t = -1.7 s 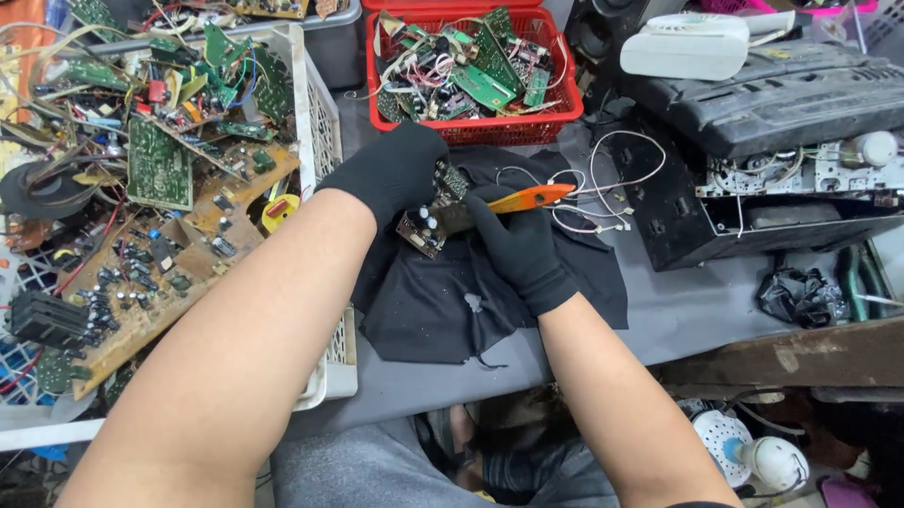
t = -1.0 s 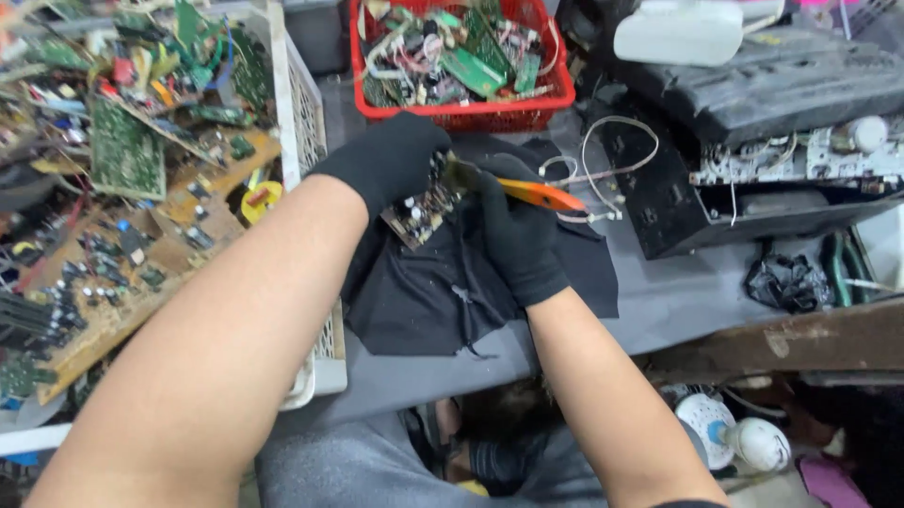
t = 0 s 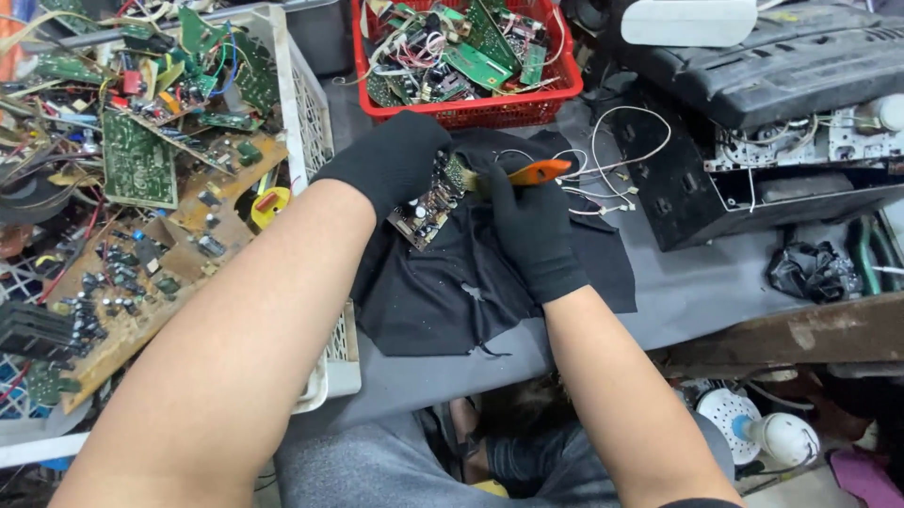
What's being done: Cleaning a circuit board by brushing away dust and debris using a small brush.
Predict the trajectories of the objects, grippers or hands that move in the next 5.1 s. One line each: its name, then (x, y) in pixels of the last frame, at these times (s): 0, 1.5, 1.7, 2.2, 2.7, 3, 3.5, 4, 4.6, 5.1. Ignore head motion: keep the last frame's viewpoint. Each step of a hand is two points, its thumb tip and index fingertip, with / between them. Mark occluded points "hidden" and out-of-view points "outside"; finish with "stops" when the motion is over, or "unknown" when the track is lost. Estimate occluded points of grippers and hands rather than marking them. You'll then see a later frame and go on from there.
small brush with orange handle: (517, 176) (510, 186) (510, 195) (497, 192) (497, 195) (487, 199) (484, 214) (470, 232) (453, 235) (457, 229)
small circuit board with capacitors: (431, 202) (434, 188) (436, 181) (429, 183) (428, 182) (426, 184) (425, 180) (427, 176) stops
left hand: (427, 161)/(444, 158) (423, 154)/(446, 135) (420, 153)/(452, 128) (411, 146)/(435, 141) (411, 143)/(431, 141) (416, 140)/(423, 143) (412, 140)/(417, 142) (413, 142)/(415, 140) (414, 145)/(415, 143) (406, 145)/(427, 155)
right hand: (494, 171)/(500, 169) (479, 179)/(482, 176) (478, 188)/(466, 187) (466, 191)/(461, 195) (474, 187)/(469, 189) (459, 198)/(456, 198) (461, 224)/(449, 206) (437, 223)/(428, 215) (416, 229)/(406, 211) (422, 225)/(413, 211)

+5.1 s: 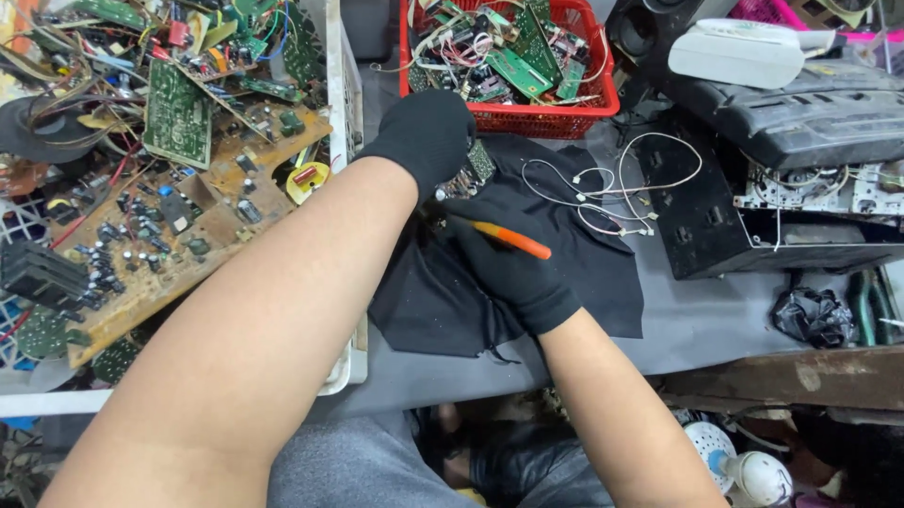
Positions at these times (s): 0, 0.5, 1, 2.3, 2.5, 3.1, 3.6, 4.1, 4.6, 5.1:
small brush with orange handle: (489, 229) (494, 233) (508, 218) (525, 204) (524, 210) (516, 206) (532, 201) (538, 197) (538, 203) (537, 210)
small circuit board with capacitors: (462, 175) (456, 179) (454, 186) (451, 193) stops
left hand: (441, 139)/(458, 151) (441, 134)/(457, 148) (442, 139)/(452, 148) (443, 148)/(475, 146) (449, 151)/(478, 149) (444, 145)/(454, 151) (442, 145)/(450, 153) (439, 147)/(466, 151) (459, 149)/(470, 149) (457, 148)/(466, 149)
right hand: (455, 221)/(446, 205) (458, 231)/(456, 223) (480, 216)/(473, 206) (502, 194)/(492, 199) (496, 195)/(494, 183) (492, 194)/(487, 183) (511, 190)/(501, 191) (514, 186)/(508, 192) (496, 185)/(506, 183) (496, 186)/(501, 182)

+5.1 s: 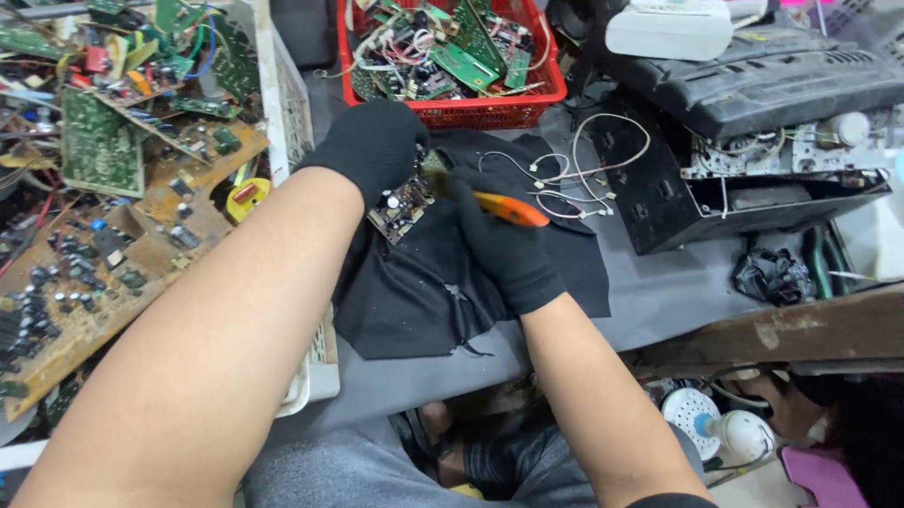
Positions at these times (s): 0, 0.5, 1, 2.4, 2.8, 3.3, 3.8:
small brush with orange handle: (489, 202) (472, 212) (464, 213) (471, 200) (474, 198) (485, 196) (482, 206)
right hand: (445, 183)/(451, 178) (432, 196)/(430, 185) (426, 205)/(426, 189) (436, 194)/(439, 178) (435, 192)/(442, 178) (447, 184)/(461, 179) (452, 194)/(444, 194)

